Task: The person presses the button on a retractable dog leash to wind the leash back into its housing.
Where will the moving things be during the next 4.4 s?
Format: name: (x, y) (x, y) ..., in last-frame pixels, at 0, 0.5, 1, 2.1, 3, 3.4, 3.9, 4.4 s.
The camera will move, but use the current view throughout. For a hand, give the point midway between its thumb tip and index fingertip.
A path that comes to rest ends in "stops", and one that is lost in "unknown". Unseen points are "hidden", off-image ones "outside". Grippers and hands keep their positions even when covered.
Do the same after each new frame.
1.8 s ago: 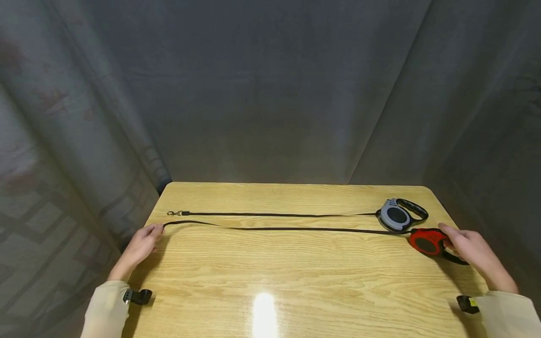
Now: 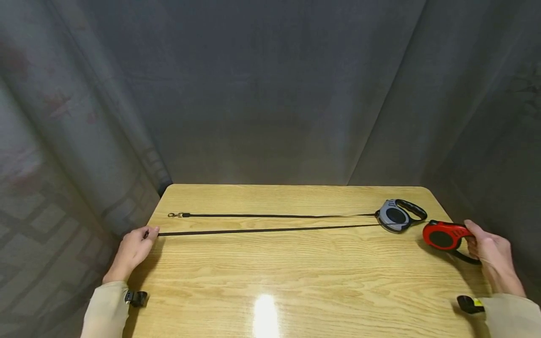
red retractable dog leash: (442, 237) (443, 236) (444, 236) (446, 238) (437, 239) (437, 238) (434, 239) (429, 238)
right hand: (476, 235) (478, 235) (478, 235) (480, 235) (466, 230) (463, 228) (461, 227) (455, 226)

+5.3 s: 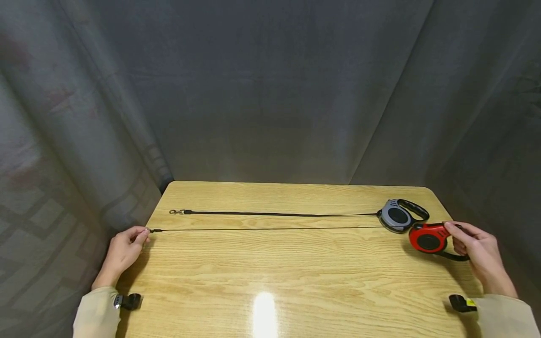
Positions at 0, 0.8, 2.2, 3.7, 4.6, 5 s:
red retractable dog leash: (429, 239) (426, 243) (422, 244) (417, 243) (415, 245) (413, 244)
right hand: (455, 227) (447, 229) (443, 228) (439, 228) (437, 230) (434, 231)

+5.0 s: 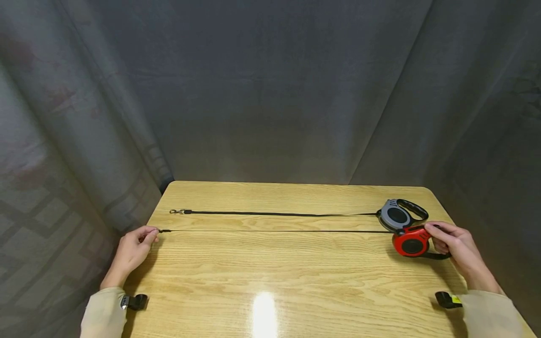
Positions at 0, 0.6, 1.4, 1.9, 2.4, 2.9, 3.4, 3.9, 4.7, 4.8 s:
red retractable dog leash: (412, 243) (409, 244) (407, 244) (406, 245) (406, 245) (404, 245) stops
left hand: (156, 235) (158, 235) (161, 233) (163, 233) (165, 233) (167, 233) (170, 232) (172, 231) (179, 234) (181, 235)
right hand: (432, 230) (430, 229) (427, 230) (426, 231) (425, 230) (425, 231) (424, 231) (422, 229) stops

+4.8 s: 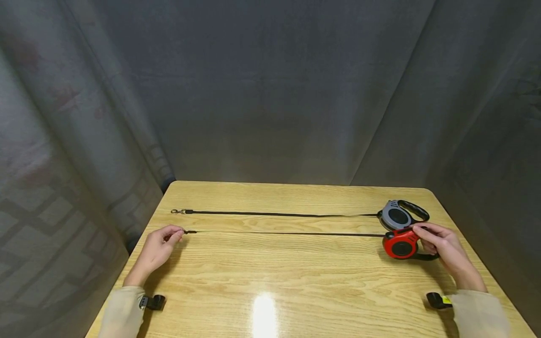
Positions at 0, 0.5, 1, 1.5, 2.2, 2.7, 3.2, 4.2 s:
left hand: (182, 234) (187, 235) (194, 238) (197, 242) (203, 242) (208, 243) (212, 243) (219, 244)

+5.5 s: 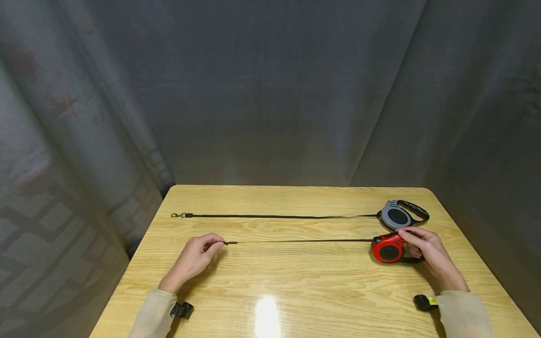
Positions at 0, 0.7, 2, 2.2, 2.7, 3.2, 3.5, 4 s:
left hand: (225, 247) (229, 249) (239, 248) (240, 248) unknown

